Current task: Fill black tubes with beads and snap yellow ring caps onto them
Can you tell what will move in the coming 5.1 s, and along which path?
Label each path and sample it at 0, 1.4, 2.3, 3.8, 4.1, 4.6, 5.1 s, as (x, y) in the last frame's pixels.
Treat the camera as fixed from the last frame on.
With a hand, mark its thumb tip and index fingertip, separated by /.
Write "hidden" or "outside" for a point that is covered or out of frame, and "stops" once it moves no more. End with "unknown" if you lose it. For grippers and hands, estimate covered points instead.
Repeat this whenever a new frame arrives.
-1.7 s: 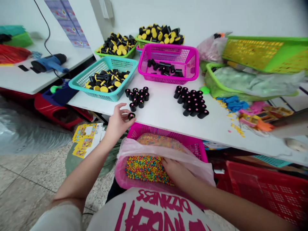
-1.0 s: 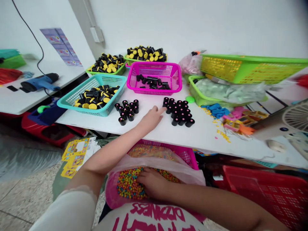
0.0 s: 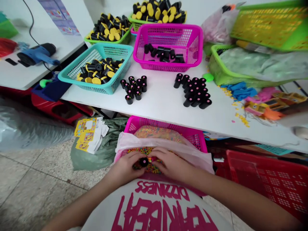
black tube with pink tip: (143, 162) (124, 103) (129, 100) stops
black tube with pink tip: hidden (176, 82) (178, 78) (124, 118) (121, 98) stops
left hand: (142, 166)/(147, 158) (128, 107)/(120, 95) (181, 84)/(177, 71) (129, 122)/(126, 111) (125, 100)/(115, 88) (164, 92)/(168, 83) (181, 84)/(181, 78)
right hand: (153, 161)/(147, 158) (158, 159)/(153, 159) (155, 161)/(145, 159) (174, 163)/(165, 164) (165, 160)/(158, 159) (154, 165)/(149, 163) (156, 161)/(149, 159)

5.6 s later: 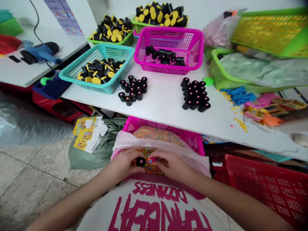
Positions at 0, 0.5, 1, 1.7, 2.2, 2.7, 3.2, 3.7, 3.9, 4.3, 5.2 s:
black tube with pink tip: (140, 162) (142, 164) (114, 111) (120, 95) stops
black tube with pink tip: hidden hidden (186, 105) (186, 105) (180, 108) (139, 167) (139, 165) (119, 101) (122, 100) stops
black tube with pink tip: hidden hidden hidden hidden hidden (193, 105) (193, 105) (193, 105) (193, 105) (193, 105) (138, 164)
left hand: (143, 171)/(145, 160) (147, 172)/(149, 161) (119, 115)/(116, 108) (148, 107)/(151, 101) (179, 114)/(183, 105) (137, 172)/(143, 164) (138, 172)/(144, 162) (123, 104)/(115, 93) (122, 105)/(114, 95) (177, 107)/(186, 101) (141, 169)/(144, 161)
right hand: (155, 162)/(146, 158) (151, 166)/(144, 163) (170, 164)/(162, 162) (152, 167)/(148, 165) (152, 166)/(145, 161) (147, 165)/(140, 162) (155, 165)/(145, 161) (159, 164)/(152, 162) (151, 164)/(145, 161) (150, 169)/(145, 167) (150, 166)/(144, 161)

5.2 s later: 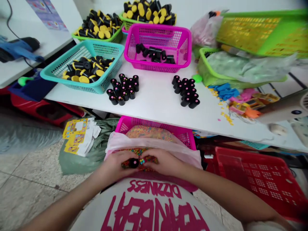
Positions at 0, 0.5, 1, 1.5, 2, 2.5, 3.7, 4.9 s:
black tube with pink tip: (133, 163) (135, 159) (120, 133) (113, 100) stops
black tube with pink tip: hidden hidden hidden (179, 87) (179, 86) (155, 116) (133, 160) (106, 103)
left hand: (136, 168)/(139, 159) (137, 166)/(140, 155) (122, 137)/(122, 128) (117, 103)/(106, 89) (178, 91)/(179, 85) (156, 120)/(160, 113) (136, 165)/(139, 154) (112, 106)/(103, 94)
right hand: (145, 164)/(138, 160) (135, 163)/(131, 163) (159, 161)/(151, 162) (144, 165)/(138, 161) (145, 164)/(139, 161) (145, 163)/(138, 156) (139, 168)/(134, 160) (153, 160)/(147, 160)

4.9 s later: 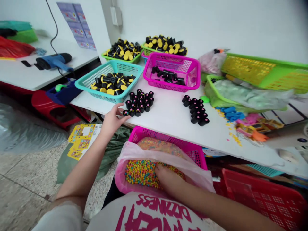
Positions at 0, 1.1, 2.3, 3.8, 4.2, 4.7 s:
black tube with pink tip: (187, 103) (190, 105) (144, 176) (134, 152) (126, 108) (127, 107)
left hand: (130, 116)/(124, 105) (187, 111)/(188, 106) (144, 180)/(147, 171) (136, 156)/(137, 147) (129, 113)/(123, 101) (181, 110)/(186, 104)
right hand: (163, 175)/(155, 174) (157, 176)/(148, 171) (153, 182)/(147, 173) (172, 175)/(165, 176) (156, 180)/(149, 177) (155, 179)/(147, 177)

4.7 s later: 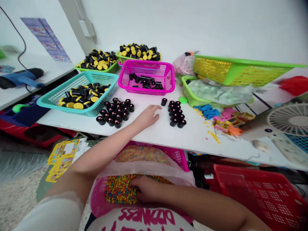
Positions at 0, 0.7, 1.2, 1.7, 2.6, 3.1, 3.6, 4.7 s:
black tube with pink tip: (164, 101) (137, 158) (126, 201) (124, 194) (103, 122) stops
black tube with pink tip: (174, 122) (174, 122) (174, 122) (174, 122) (174, 122) (172, 119) (117, 193) (110, 179)
left hand: (156, 115)/(161, 108) (143, 167)/(142, 157) (129, 211)/(131, 196) (128, 206)/(130, 190) (111, 128)/(107, 118) (174, 124)/(173, 122) (121, 201)/(125, 187) (113, 184)/(116, 172)
right hand: (138, 194)/(130, 193) (138, 194)/(132, 190) (129, 203)/(120, 202) (148, 187)/(136, 187) (136, 194)/(130, 191) (139, 193)/(128, 189) (130, 197)/(125, 189) unknown

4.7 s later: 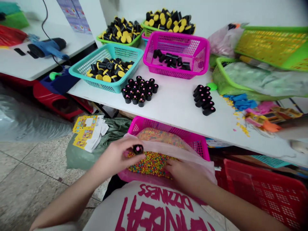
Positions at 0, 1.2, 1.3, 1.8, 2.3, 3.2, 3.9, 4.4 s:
black tube with pink tip: (138, 149) (134, 103) (134, 103) (134, 103) (134, 103) (134, 103) (134, 103) hidden
black tube with pink tip: hidden (212, 100) (212, 100) (203, 101) (155, 160) (152, 166) (128, 107) (139, 101)
left hand: (142, 153)/(143, 144) (154, 94)/(149, 85) (181, 99)/(183, 91) (201, 105)/(201, 102) (150, 165)/(161, 158) (153, 172)/(158, 163) (132, 110)/(120, 94) (140, 110)/(135, 92)

